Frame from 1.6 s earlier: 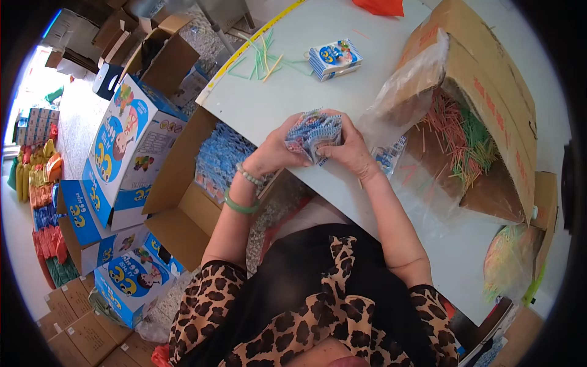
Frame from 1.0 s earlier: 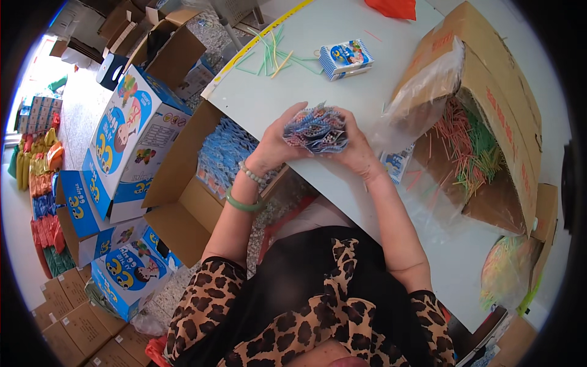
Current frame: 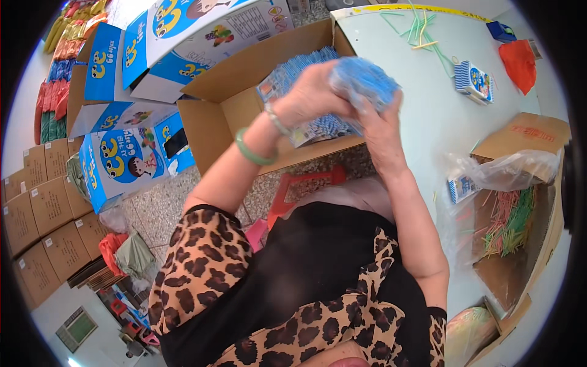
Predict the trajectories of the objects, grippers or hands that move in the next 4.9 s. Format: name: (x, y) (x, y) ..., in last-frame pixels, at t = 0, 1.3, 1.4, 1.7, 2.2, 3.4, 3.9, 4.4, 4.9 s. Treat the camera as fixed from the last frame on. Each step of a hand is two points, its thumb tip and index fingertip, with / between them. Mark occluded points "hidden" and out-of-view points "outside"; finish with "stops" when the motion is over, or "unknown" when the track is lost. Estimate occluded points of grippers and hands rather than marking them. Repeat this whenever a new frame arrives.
bundle of blue-and-white filled packets: (363, 84) (303, 124) (303, 124) (298, 125) (302, 126) hidden hidden hidden hidden
blue-and-white plastic packet: hidden hidden hidden hidden hidden (454, 179) (465, 181) (469, 180) (469, 185)
left hand: (361, 115)/(359, 82) (291, 139)/(282, 114) (290, 138)/(281, 114) (288, 138)/(282, 121) (279, 139)/(275, 121) (436, 232)/(441, 229) (463, 152)/(462, 142) (474, 183)/(475, 181) (471, 188)/(474, 185)
right hand: (354, 97)/(370, 78) (317, 132)/(320, 122) (317, 131)/(319, 119) (311, 143)/(309, 130) (333, 125)/(330, 121) (453, 187)/(459, 198) (464, 198)/(461, 200) (484, 181)/(485, 178) (493, 168)/(508, 164)

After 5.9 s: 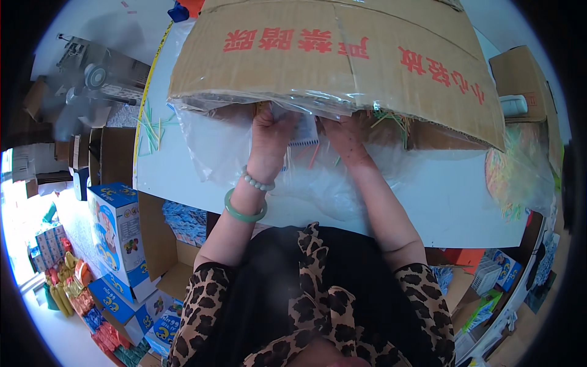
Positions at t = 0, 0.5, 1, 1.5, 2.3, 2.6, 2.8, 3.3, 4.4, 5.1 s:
blue-and-white plastic packet: (301, 128) (303, 135) (309, 140) (322, 153) (323, 155) (323, 157) (322, 155) (324, 157) (305, 148) (301, 154)
small bunch of orange candy straws: hidden hidden hidden (320, 123) (340, 132) (343, 132) (345, 132) (339, 131) (312, 139) (302, 151)
left hand: (295, 115)/(298, 105) (292, 115)/(297, 108) (305, 129)/(305, 122) (320, 140)/(318, 138) (324, 145)/(323, 142) (325, 145)/(321, 147) (325, 145)/(320, 147) (326, 149)/(317, 150) (300, 139)/(314, 133) (292, 170)/(296, 151)
right hand: (319, 112)/(319, 101) (321, 118)/(318, 108) (342, 114)/(343, 106) (322, 116)/(313, 109) (351, 118)/(338, 110) (347, 118)/(337, 113) (344, 121)/(338, 116) (337, 124)/(331, 119) (357, 108)/(343, 92) (317, 161)/(309, 150)

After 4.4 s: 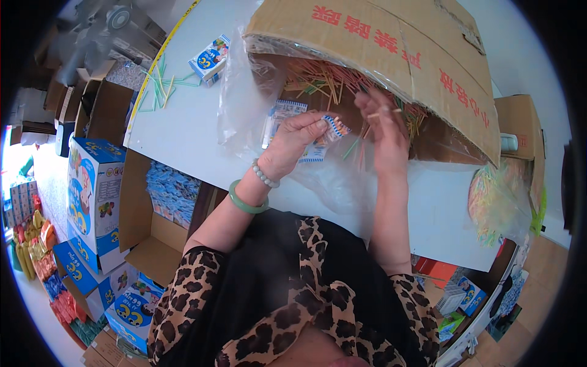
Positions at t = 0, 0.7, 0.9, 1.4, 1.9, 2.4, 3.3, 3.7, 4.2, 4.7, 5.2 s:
blue-and-white plastic packet: (323, 136) (314, 141) (307, 153) (201, 129) stops
blue-and-white plastic packet: (285, 119) (285, 119) (285, 119) (285, 119) (282, 127) (258, 137) (306, 101) (311, 102) (313, 99) (319, 102) (315, 104)
small bunch of orange candy straws: (330, 129) (315, 139) (281, 136) (200, 132) stops
left hand: (325, 125)/(337, 123) (307, 153)/(314, 136) (296, 157)/(302, 149) (196, 134)/(196, 131) (279, 136)/(267, 129) (253, 150)/(254, 135) (299, 105)/(290, 87) (293, 99)/(290, 90) (298, 95)/(297, 92) (300, 98)/(301, 90) (301, 102)/(291, 101)
right hand: (383, 110)/(370, 94) (331, 150)/(326, 139) (312, 161)/(307, 154) (289, 124)/(312, 110) (295, 135)/(302, 118) (312, 114)/(310, 98) (351, 86)/(357, 73) (352, 83)/(361, 68) (362, 99)/(371, 83) (369, 102)/(379, 88) (383, 98)/(396, 82)

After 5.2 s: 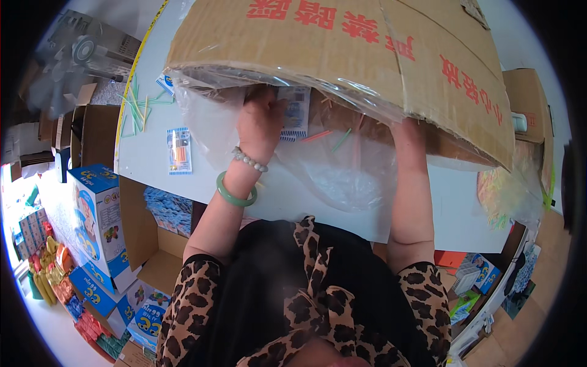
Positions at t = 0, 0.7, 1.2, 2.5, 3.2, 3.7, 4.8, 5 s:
blue-and-white plastic packet: (292, 110) (362, 123) (326, 126) (313, 125) (325, 137) (314, 127) (334, 136) (334, 136)
left hand: (284, 103)/(272, 102) (338, 115)/(347, 103) (319, 113)/(322, 99) (318, 119)/(316, 121) (317, 128)/(325, 117) (316, 113)/(317, 112) (329, 135)/(329, 133) (327, 134)/(327, 132)
right hand: (376, 86)/(389, 65) (343, 112)/(339, 102) (351, 110)/(352, 98) (370, 123)/(367, 111) (356, 112)/(365, 106) (349, 125)/(344, 113) (364, 118)/(355, 115) (373, 113)/(365, 110)

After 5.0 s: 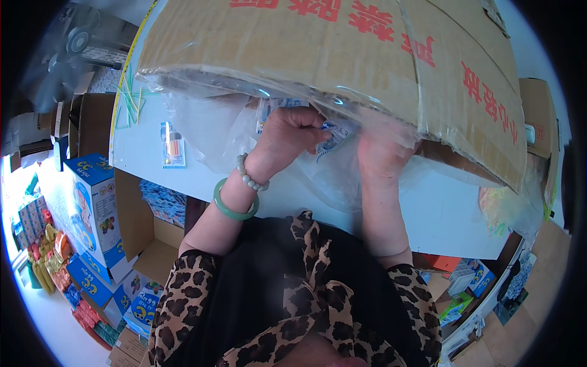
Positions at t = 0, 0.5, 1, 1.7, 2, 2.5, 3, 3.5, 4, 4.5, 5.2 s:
blue-and-white plastic packet: (334, 136) (340, 143) (339, 139) (338, 121) (331, 111) (306, 109) (316, 115) (318, 123) (326, 124) (328, 123) (316, 136)
left hand: (327, 133)/(326, 131) (332, 138)/(331, 138) (330, 133)/(333, 132) (325, 124)/(332, 115) (321, 113)/(327, 102) (297, 112)/(299, 109) (299, 123)/(307, 114) (305, 128)/(309, 123) (312, 130)/(313, 125) (317, 129)/(320, 127) (304, 144)/(313, 143)
right hand: (377, 113)/(368, 109) (365, 121)/(366, 114) (360, 126)/(367, 114) (356, 113)/(349, 98) (344, 109)/(338, 98) (360, 103)/(364, 89) (348, 90)/(371, 55) (377, 117)/(384, 98) (341, 118)/(341, 113) (349, 116)/(352, 107) (337, 149)/(331, 130)

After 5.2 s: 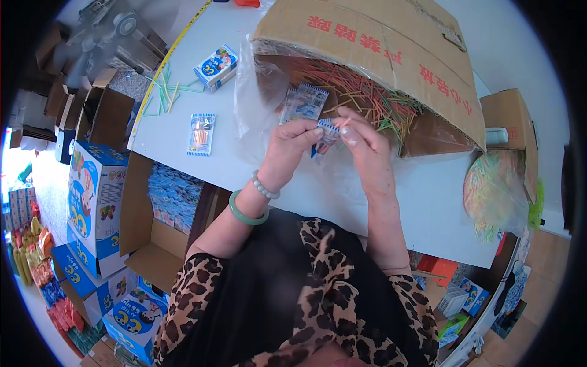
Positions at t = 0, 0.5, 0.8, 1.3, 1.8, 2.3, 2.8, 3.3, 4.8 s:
blue-and-white plastic packet: (326, 135) (329, 139) (327, 147) (327, 154) (301, 160) (214, 131) stops
blue-and-white plastic packet: (305, 103) (305, 103) (305, 103) (305, 103) (305, 103) (305, 103) (311, 130) (325, 136) hidden
few pink and green candy straws: (338, 125) (330, 135) (326, 148) (290, 142) (252, 138) (215, 135) stops
left hand: (320, 133)/(326, 133) (318, 131)/(327, 124) (319, 155)/(324, 144) (322, 157)/(329, 150) (292, 165)/(291, 161) (197, 126)/(191, 115) (306, 125)/(307, 119) (324, 138)/(322, 138) (325, 102)/(325, 97)
right hand: (345, 134)/(341, 122) (342, 144)/(342, 137) (342, 147)/(343, 146) (328, 162)/(330, 151) (301, 170)/(298, 161) (310, 112)/(324, 110) (321, 124)/(314, 119) (323, 71)/(332, 49) (346, 113)/(345, 110)

